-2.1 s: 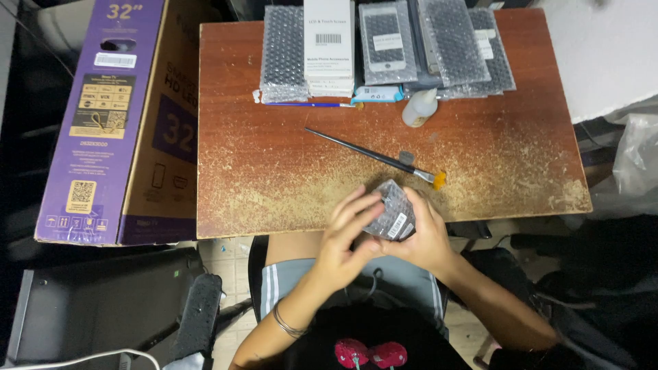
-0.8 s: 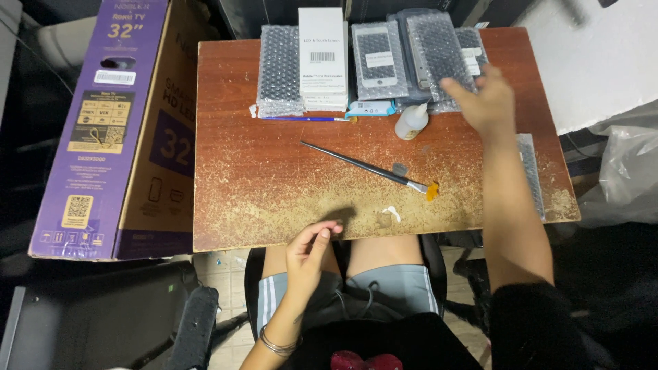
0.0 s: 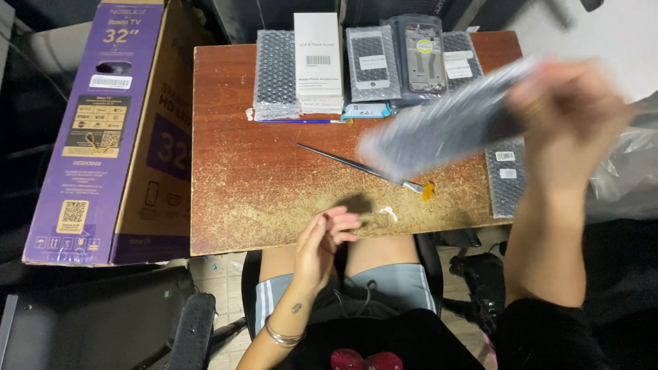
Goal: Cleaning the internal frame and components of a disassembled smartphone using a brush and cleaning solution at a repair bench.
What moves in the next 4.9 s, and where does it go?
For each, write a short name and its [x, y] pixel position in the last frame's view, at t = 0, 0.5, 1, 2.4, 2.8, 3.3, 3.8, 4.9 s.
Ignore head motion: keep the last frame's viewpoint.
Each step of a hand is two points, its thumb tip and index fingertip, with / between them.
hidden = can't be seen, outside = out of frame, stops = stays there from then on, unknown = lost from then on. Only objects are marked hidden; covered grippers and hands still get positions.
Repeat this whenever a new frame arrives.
clear bubble-wrap sleeve: [452, 121] [395, 184] [475, 60] [434, 74] stops
smartphone screen frame with orange flex cable: [442, 125] [365, 206] [339, 174] [319, 214] [324, 217] [327, 216] [333, 212] [324, 206]
black fan brush with yellow bristles: [365, 170] [365, 170] [365, 170] [360, 166] [403, 179] [383, 196] stops
left hand: [324, 219]/[345, 210] [357, 226]/[353, 202] [319, 213]/[316, 199] [281, 211]/[330, 188] [288, 214]/[338, 193] [291, 214]/[343, 193] [295, 210]/[350, 189] [285, 206]/[342, 182]
right hand: [514, 82]/[534, 81] [425, 146]/[431, 139] [539, 65]/[538, 79] [378, 179]/[384, 170] [399, 181]/[411, 174] [372, 201]/[376, 186] [396, 175]/[401, 156] [385, 185]/[394, 172]

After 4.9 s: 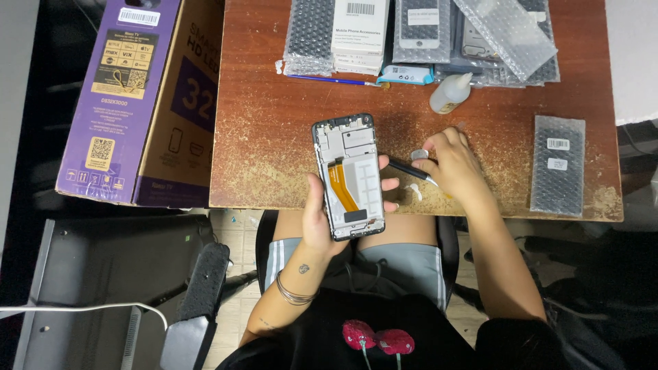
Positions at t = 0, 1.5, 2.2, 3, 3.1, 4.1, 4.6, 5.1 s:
smartphone screen frame with orange flex cable: [349, 177] [378, 180] [379, 185] [376, 188] [376, 187] [368, 182] stops
small gray metal pry pick: [419, 155] [383, 231] [372, 231] [374, 220] [367, 228] [368, 227] [376, 219] [372, 224]
left hand: [308, 172]/[371, 153] [338, 178]/[400, 157] [348, 198]/[392, 171] [345, 195]/[391, 169] [343, 192]/[391, 169] [340, 202]/[372, 169] [343, 197]/[377, 167] [347, 199]/[374, 169]
right hand: [416, 161]/[427, 149] [392, 222]/[389, 231] [388, 220]/[378, 223] [386, 213]/[375, 211] [379, 221]/[373, 222] [377, 222]/[368, 226] [381, 222]/[373, 225] [381, 216]/[373, 223]

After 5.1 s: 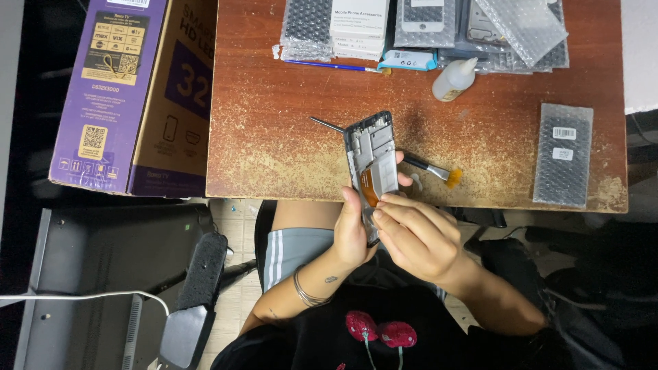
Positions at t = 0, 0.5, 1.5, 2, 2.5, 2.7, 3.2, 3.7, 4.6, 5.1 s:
smartphone screen frame with orange flex cable: [372, 173] [376, 177] [388, 178] [385, 178] [382, 178] [383, 179] [379, 178] [372, 178] [388, 179] [389, 183]
small gray metal pry pick: [370, 217] [377, 215] [378, 226] [380, 226] [377, 222] [379, 222] [377, 225] [375, 225] [388, 203] [380, 221]
left hand: [345, 189]/[374, 159] [341, 186]/[393, 163] [352, 199]/[412, 167] [348, 197]/[407, 167] [348, 200]/[409, 163] [350, 203]/[409, 165] [342, 193]/[407, 161] [337, 193]/[400, 158] [359, 201]/[403, 170] [343, 190]/[415, 171]
right hand: [380, 207]/[372, 214] [387, 210]/[379, 208] [392, 220]/[377, 224] [394, 216]/[383, 222] [392, 213]/[378, 219] [389, 213]/[380, 217] [380, 216]/[373, 219] [376, 220]/[372, 219] [394, 196]/[387, 193] [400, 232]/[387, 229]

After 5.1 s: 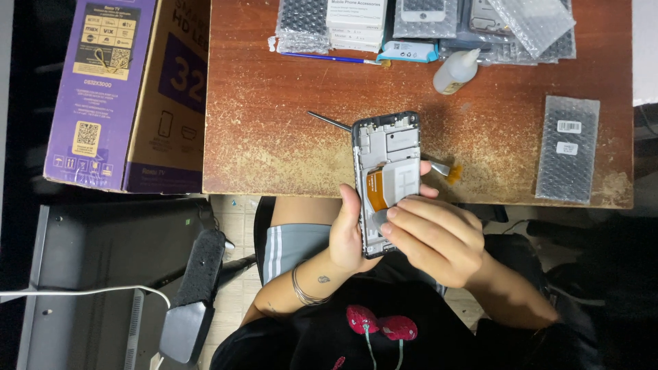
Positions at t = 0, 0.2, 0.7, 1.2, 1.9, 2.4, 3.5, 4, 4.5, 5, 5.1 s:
smartphone screen frame with orange flex cable: [388, 180] [386, 179] [384, 180] [376, 177] [375, 179] [368, 175] [370, 175] [373, 178] [374, 175] [375, 180] [377, 182]
small gray metal pry pick: [377, 221] [378, 223] [377, 221] [374, 213] [372, 221] [372, 220] [372, 216] [371, 220] [375, 216] [386, 207] [389, 208]
left hand: [340, 188]/[415, 168] [341, 190]/[410, 168] [343, 193]/[411, 169] [341, 189]/[402, 164] [337, 194]/[406, 165] [333, 186]/[397, 154] [337, 188]/[397, 156] [337, 191]/[400, 160] stops
right hand: [398, 233]/[384, 229] [385, 230]/[382, 233] [389, 224]/[378, 231] [383, 208]/[374, 217] [378, 220]/[371, 227] [383, 220]/[371, 225] [385, 213]/[370, 221] [381, 219]/[369, 227] [388, 208]/[373, 216] [396, 197]/[388, 205] [404, 201]/[391, 206]

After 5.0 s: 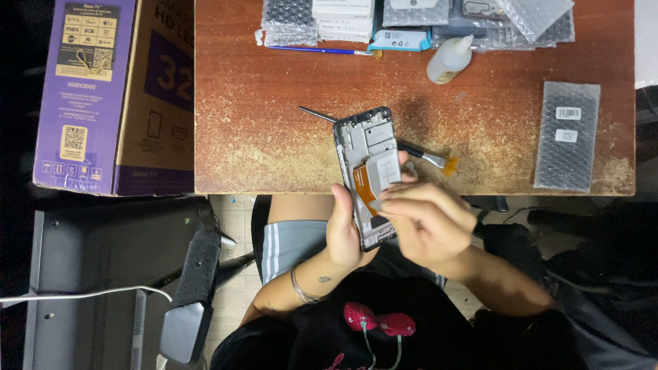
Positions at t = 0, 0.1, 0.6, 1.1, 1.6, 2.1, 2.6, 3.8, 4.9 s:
smartphone screen frame with orange flex cable: [368, 176] [370, 178] [387, 178] [371, 178] [358, 178] [372, 173] [376, 176] [360, 172] [350, 170]
small gray metal pry pick: [376, 206] [379, 207] [366, 208] [385, 183] [431, 95] [427, 95] [423, 95] [423, 95] [411, 113]
translucent squeeze bottle: [449, 61] [449, 61] [449, 61] [449, 61] [449, 61] [451, 90] [426, 153] [456, 95] [467, 85]
left hand: [337, 190]/[395, 160] [332, 185]/[394, 157] [343, 171]/[413, 167] [340, 173]/[382, 162] [350, 180]/[369, 152] [335, 157]/[391, 149] [338, 164]/[399, 155] [322, 157]/[378, 147] [316, 159]/[369, 147]
right hand: [388, 195]/[379, 203] [395, 199]/[382, 204] [380, 214]/[371, 218] [395, 176]/[395, 187] [443, 91]/[448, 88] [426, 99]/[472, 77] [429, 153]/[429, 164] [441, 104]/[491, 71] [409, 122]/[418, 112]

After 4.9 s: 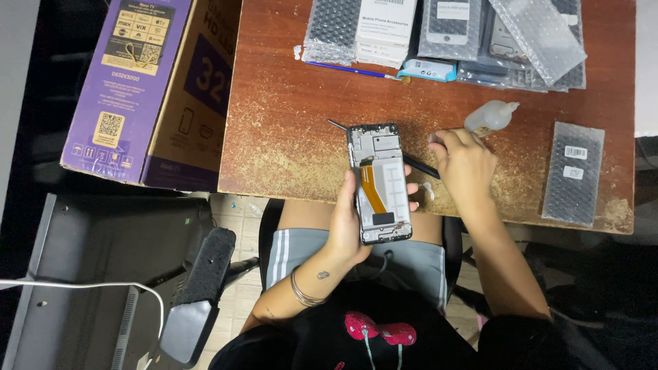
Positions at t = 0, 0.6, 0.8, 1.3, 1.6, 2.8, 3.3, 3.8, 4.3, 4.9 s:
smartphone screen frame with orange flex cable: [379, 183] [386, 185] [386, 184] [390, 185] [388, 184] [390, 182] [389, 182] [408, 184] [411, 191] [396, 188]
small gray metal pry pick: [433, 138] [433, 145] [434, 143] [433, 144] [446, 129] [381, 218] [380, 214] [396, 194] [405, 224] [391, 221]
left hand: [349, 169]/[398, 164] [353, 170]/[405, 163] [352, 170]/[405, 163] [356, 171]/[410, 165] [353, 172]/[408, 164] [359, 186]/[412, 173] [361, 188]/[412, 175] [382, 197]/[420, 186] [374, 190]/[433, 180] [369, 192]/[421, 180]
right hand: [429, 146]/[438, 137] [430, 154]/[442, 148] [431, 153]/[447, 140] [432, 153]/[443, 144] [452, 128]/[455, 132] [389, 217]/[387, 227] [388, 217]/[385, 225] [405, 195]/[398, 203] [417, 224]/[407, 232] [399, 219]/[398, 228]

